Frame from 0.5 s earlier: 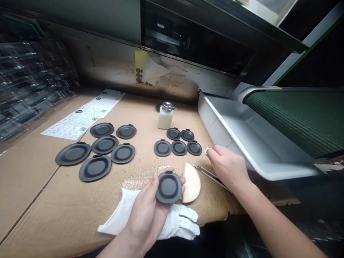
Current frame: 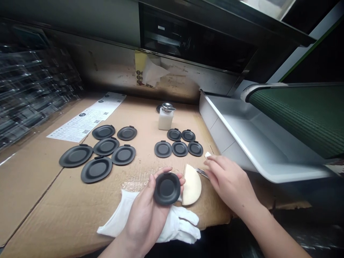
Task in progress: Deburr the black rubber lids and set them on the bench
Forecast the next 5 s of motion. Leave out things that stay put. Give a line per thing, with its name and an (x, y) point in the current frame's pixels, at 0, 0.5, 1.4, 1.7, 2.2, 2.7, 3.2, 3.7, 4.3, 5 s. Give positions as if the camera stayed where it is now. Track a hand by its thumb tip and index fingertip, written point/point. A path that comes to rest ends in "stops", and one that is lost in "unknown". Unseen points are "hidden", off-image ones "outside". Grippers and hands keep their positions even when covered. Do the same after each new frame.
black rubber lid: (167, 188) (165, 185) (159, 185) (159, 185) (160, 185) (162, 187) (170, 192) (178, 189) (162, 187) (162, 190)
utility knife: (204, 174) (217, 175) (165, 186) (164, 185) (162, 187) (203, 179) (217, 185) stops
cream half-round felt pad: (191, 185) (191, 185) (191, 185) (191, 185) (191, 185) (191, 185) (190, 185) (238, 180) (178, 192) (177, 190)
left hand: (155, 174)/(169, 169) (154, 176)/(164, 164) (150, 175)/(158, 169) (150, 176)/(158, 169) (151, 176)/(159, 169) (151, 176)/(164, 169) (161, 190)/(176, 177) (169, 190)/(179, 177) (153, 174)/(168, 169) (152, 173)/(168, 169)
right hand: (209, 168)/(207, 165) (214, 178)/(215, 172) (176, 196)/(169, 182) (176, 197)/(168, 183) (175, 198)/(167, 184) (205, 185)/(200, 174) (189, 207)/(181, 181) (240, 183)/(226, 168) (174, 194)/(167, 190) (175, 190)/(167, 186)

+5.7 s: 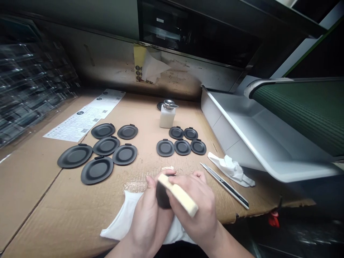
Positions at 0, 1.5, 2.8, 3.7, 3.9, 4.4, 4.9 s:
black rubber lid: (164, 193) (173, 191) (173, 193) (175, 195) (176, 194) (175, 192) (173, 193)
cream half-round felt pad: (178, 194) (202, 196) (200, 190) (208, 187) (240, 184) (216, 188) (201, 190)
left hand: (154, 174)/(172, 169) (160, 173)/(174, 172) (162, 174)/(179, 174) (165, 176)/(183, 176) (164, 175)/(183, 177) (162, 174)/(180, 173) (154, 173)/(177, 168)
right hand: (175, 189)/(169, 182) (193, 192)/(186, 191) (188, 198)/(182, 196) (194, 196)/(189, 194) (218, 184)/(219, 173) (210, 190)/(202, 176) (193, 200)/(193, 176)

